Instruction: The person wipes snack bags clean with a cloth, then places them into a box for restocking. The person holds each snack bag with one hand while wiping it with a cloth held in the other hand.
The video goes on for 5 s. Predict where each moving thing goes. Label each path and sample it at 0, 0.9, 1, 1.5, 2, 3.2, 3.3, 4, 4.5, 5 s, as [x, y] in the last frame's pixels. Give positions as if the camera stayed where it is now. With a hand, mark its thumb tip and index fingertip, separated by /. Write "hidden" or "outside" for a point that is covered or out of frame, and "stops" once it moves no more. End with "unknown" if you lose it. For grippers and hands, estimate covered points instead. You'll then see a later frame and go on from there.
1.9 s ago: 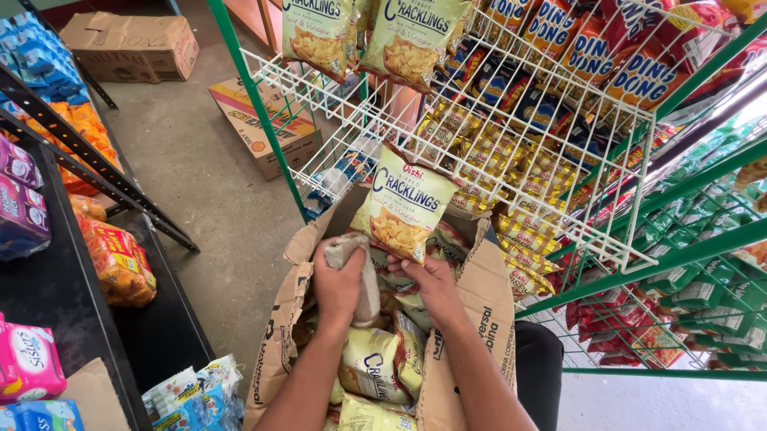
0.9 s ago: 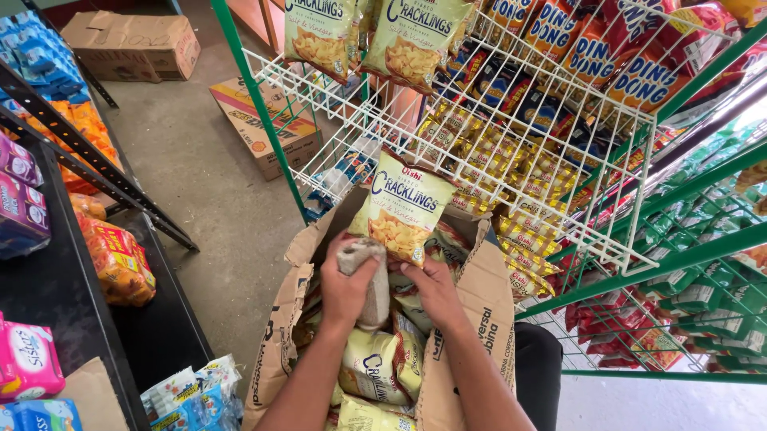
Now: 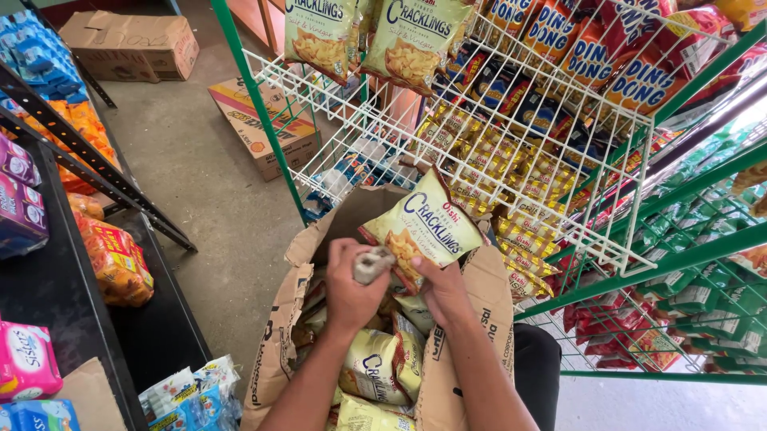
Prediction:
pale yellow Oishi Cracklings snack bag: [423, 230] [400, 248] [395, 247] [390, 254] [411, 279] [408, 273] [411, 273] [396, 261] [414, 246] [396, 253]
grey-beige wiping cloth: [372, 266] [358, 274] [380, 279] [369, 274] [354, 291] [380, 293] [384, 288] [393, 276] [415, 270] [375, 262]
left hand: [386, 265]/[372, 250] [370, 260]/[353, 252] [398, 278]/[383, 263] [386, 264]/[371, 250] [342, 241]/[353, 240] [366, 252]/[379, 246] [377, 256]/[380, 249] [406, 275]/[391, 253] [443, 285]/[412, 247] [393, 255]/[375, 243]
right hand: [414, 260]/[416, 234] [391, 295]/[386, 266] [391, 303]/[383, 270] [390, 308]/[379, 273] [428, 319]/[405, 280] [418, 251]/[409, 245] [422, 249]/[402, 240] [426, 250]/[384, 256] [459, 243]/[407, 239] [430, 254]/[389, 255]

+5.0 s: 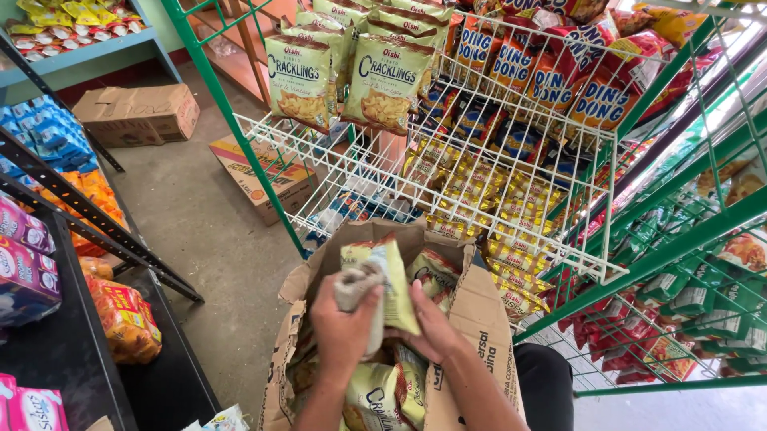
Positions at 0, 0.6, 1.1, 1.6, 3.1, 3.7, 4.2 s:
grey-beige wiping cloth: [362, 296] [366, 292] [372, 291] [375, 314] [387, 294] [383, 295] [370, 289]
left hand: [378, 287]/[361, 277] [382, 287]/[362, 273] [387, 287]/[366, 267] [384, 297]/[357, 258] [394, 299]/[373, 271] [401, 295]/[374, 279] [381, 292]/[357, 273]
right hand: [417, 282]/[380, 287] [402, 289]/[374, 298] [403, 286]/[382, 278] [429, 273]/[393, 275] [395, 307]/[398, 269] [395, 306]/[397, 271] [387, 313]/[391, 270]

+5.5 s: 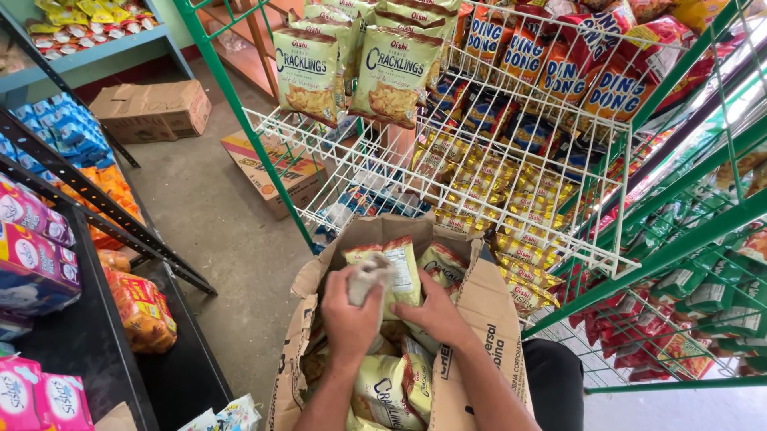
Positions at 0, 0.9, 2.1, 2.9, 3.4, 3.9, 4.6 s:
pale yellow Oishi Cracklings snack bag: [389, 275] [380, 269] [392, 276] [425, 275] [425, 278] [426, 273] [411, 271]
grey-beige wiping cloth: [368, 281] [399, 296] [363, 281] [366, 293] [363, 299] [363, 299] [357, 290]
left hand: [379, 280]/[362, 268] [404, 305]/[394, 280] [371, 283]/[354, 268] [376, 288]/[367, 267] [371, 282]/[364, 268] [369, 280]/[366, 268] [364, 283]/[344, 268]
right hand: [393, 310]/[396, 273] [394, 324]/[393, 284] [398, 315]/[402, 264] [419, 291]/[419, 265] [425, 292]/[421, 264] [425, 288]/[425, 259] [406, 296]/[419, 260]

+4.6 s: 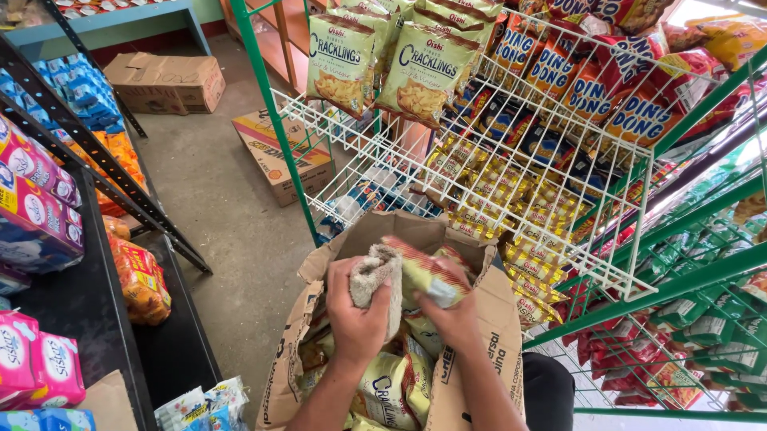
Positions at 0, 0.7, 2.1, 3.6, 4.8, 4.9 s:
pale yellow Oishi Cracklings snack bag: [425, 273] [409, 294] [448, 266] [451, 261] [428, 253] [433, 253]
grey-beige wiping cloth: [378, 284] [363, 278] [380, 288] [415, 308] [407, 308] [415, 312]
left hand: [386, 278]/[367, 261] [370, 273]/[352, 254] [379, 275]/[376, 265] [426, 312]/[421, 294] [418, 316]/[412, 284] [427, 322]/[423, 289]
right hand: [418, 297]/[434, 263] [405, 315]/[410, 282] [456, 281]/[460, 254] [474, 269]/[461, 253] [438, 279]/[453, 236] [436, 275]/[449, 238]

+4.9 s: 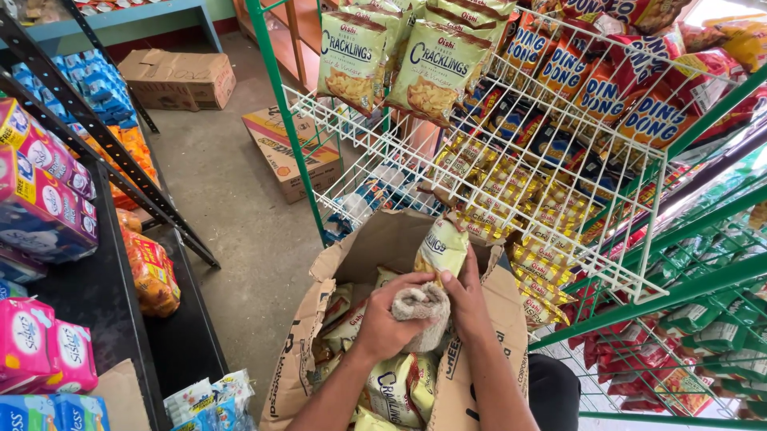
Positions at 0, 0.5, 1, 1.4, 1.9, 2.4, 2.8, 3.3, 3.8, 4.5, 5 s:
pale yellow Oishi Cracklings snack bag: [442, 251] [450, 259] [467, 260] [463, 257] [464, 260] [461, 259] [457, 265] [444, 273] [425, 270] [433, 270] [440, 274]
grey-beige wiping cloth: [423, 310] [399, 304] [437, 307] [445, 320] [419, 298] [398, 290] [390, 291] [394, 301] [381, 294] stops
left hand: [435, 320]/[432, 287] [396, 288]/[392, 271] [444, 313]/[434, 290] [455, 330]/[448, 309] [436, 306]/[425, 288] [412, 286]/[402, 277] [396, 280]/[390, 269] [399, 289]/[400, 273] [384, 275]/[375, 265] [377, 267]/[373, 259] [380, 268]/[377, 261]
right hand: [445, 273]/[458, 237] [463, 268]/[463, 241] [494, 275]/[466, 254] [490, 276]/[461, 258] [488, 272]/[457, 255] [480, 274]/[456, 255] [478, 276]/[452, 257] [467, 281]/[442, 271] [426, 292]/[454, 240] [430, 290]/[445, 257] [437, 292]/[448, 263]

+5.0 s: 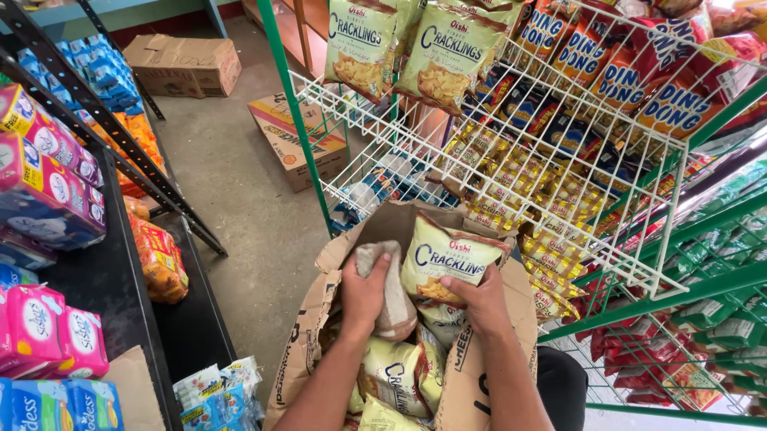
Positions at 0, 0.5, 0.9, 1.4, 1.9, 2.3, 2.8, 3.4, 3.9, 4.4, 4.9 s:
pale yellow Oishi Cracklings snack bag: [448, 263] [459, 260] [442, 266] [455, 269] [455, 260] [429, 263] [427, 266] [476, 255] [471, 257] [467, 257] [464, 260]
grey-beige wiping cloth: [387, 287] [384, 284] [390, 289] [391, 284] [390, 282] [423, 285] [417, 284] [394, 293] [404, 316] stops
left hand: [387, 255]/[383, 249] [383, 256]/[378, 248] [392, 256]/[388, 252] [392, 253]/[388, 250] [390, 256]/[384, 251] [440, 279]/[422, 267] [432, 280]/[416, 268] [398, 293]/[391, 278] [403, 286]/[407, 267] [408, 311]/[410, 297] [408, 299]/[401, 284]
right hand: [444, 281]/[456, 252] [452, 278]/[461, 257] [438, 290]/[444, 265] [442, 288]/[461, 250] [445, 281]/[455, 255] [426, 289]/[439, 257] [424, 288]/[432, 257] [469, 275]/[487, 246] [460, 273]/[478, 247] [459, 273]/[474, 249] [452, 281]/[466, 252]

